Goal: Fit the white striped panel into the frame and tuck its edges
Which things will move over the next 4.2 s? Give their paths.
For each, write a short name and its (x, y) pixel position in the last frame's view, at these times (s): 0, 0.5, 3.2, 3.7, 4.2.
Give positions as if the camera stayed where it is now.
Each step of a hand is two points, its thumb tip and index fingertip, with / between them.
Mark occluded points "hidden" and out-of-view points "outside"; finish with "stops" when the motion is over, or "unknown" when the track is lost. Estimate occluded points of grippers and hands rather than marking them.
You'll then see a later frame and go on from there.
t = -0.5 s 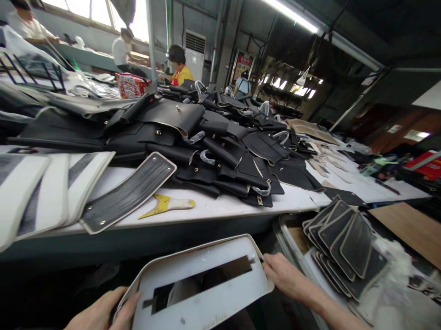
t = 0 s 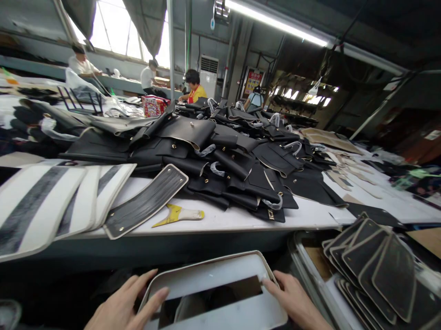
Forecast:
black leather bag body: (207, 261) (209, 259) hidden (145, 285) (145, 285)
pale blue slotted frame: (212, 295) (210, 295) hidden (139, 294) (139, 294)

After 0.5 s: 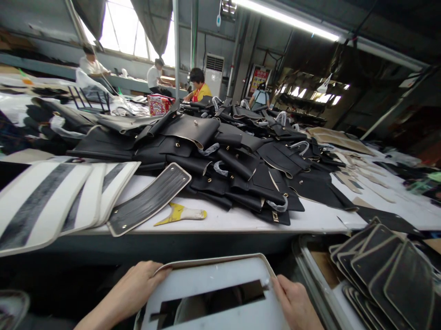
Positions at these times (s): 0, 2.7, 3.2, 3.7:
black leather bag body: (210, 261) hidden (144, 286) (144, 286)
pale blue slotted frame: (210, 299) hidden (137, 297) (137, 297)

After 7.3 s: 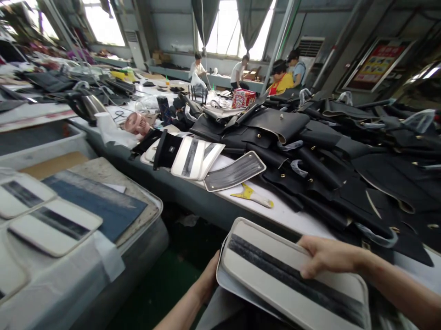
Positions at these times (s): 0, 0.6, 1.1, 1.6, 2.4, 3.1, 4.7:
black leather bag body: (227, 312) (219, 292) (217, 289) (218, 292) (220, 296) (225, 294) (236, 303)
white striped panel with black pocket: (293, 280) (264, 269) (268, 266) (276, 271) (284, 272) (287, 275) (291, 282)
left hand: (231, 252)/(237, 253) (227, 245)/(236, 245) (225, 239)/(240, 243) unknown
right hand: (310, 283)/(302, 277) (273, 264)/(262, 242) (240, 272)/(233, 247) (242, 271)/(234, 244) (239, 264)/(231, 246) stops

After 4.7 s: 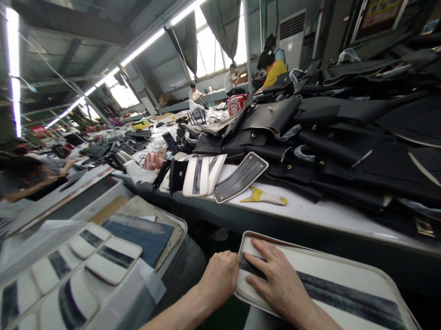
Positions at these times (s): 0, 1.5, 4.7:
black leather bag body: (258, 318) (307, 248) (301, 247)
white striped panel with black pocket: (317, 289) (312, 274) (298, 275)
left hand: (237, 261)/(238, 271) (245, 252)/(237, 258) outside
right hand: (253, 277)/(244, 256) (250, 278)/(245, 246) (439, 326)/(368, 300)

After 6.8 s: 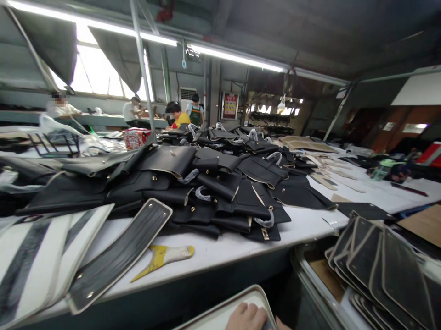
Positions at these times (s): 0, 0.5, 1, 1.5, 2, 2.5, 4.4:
black leather bag body: hidden hidden hidden outside outside (207, 311) hidden
white striped panel with black pocket: (227, 318) outside outside outside outside outside hidden

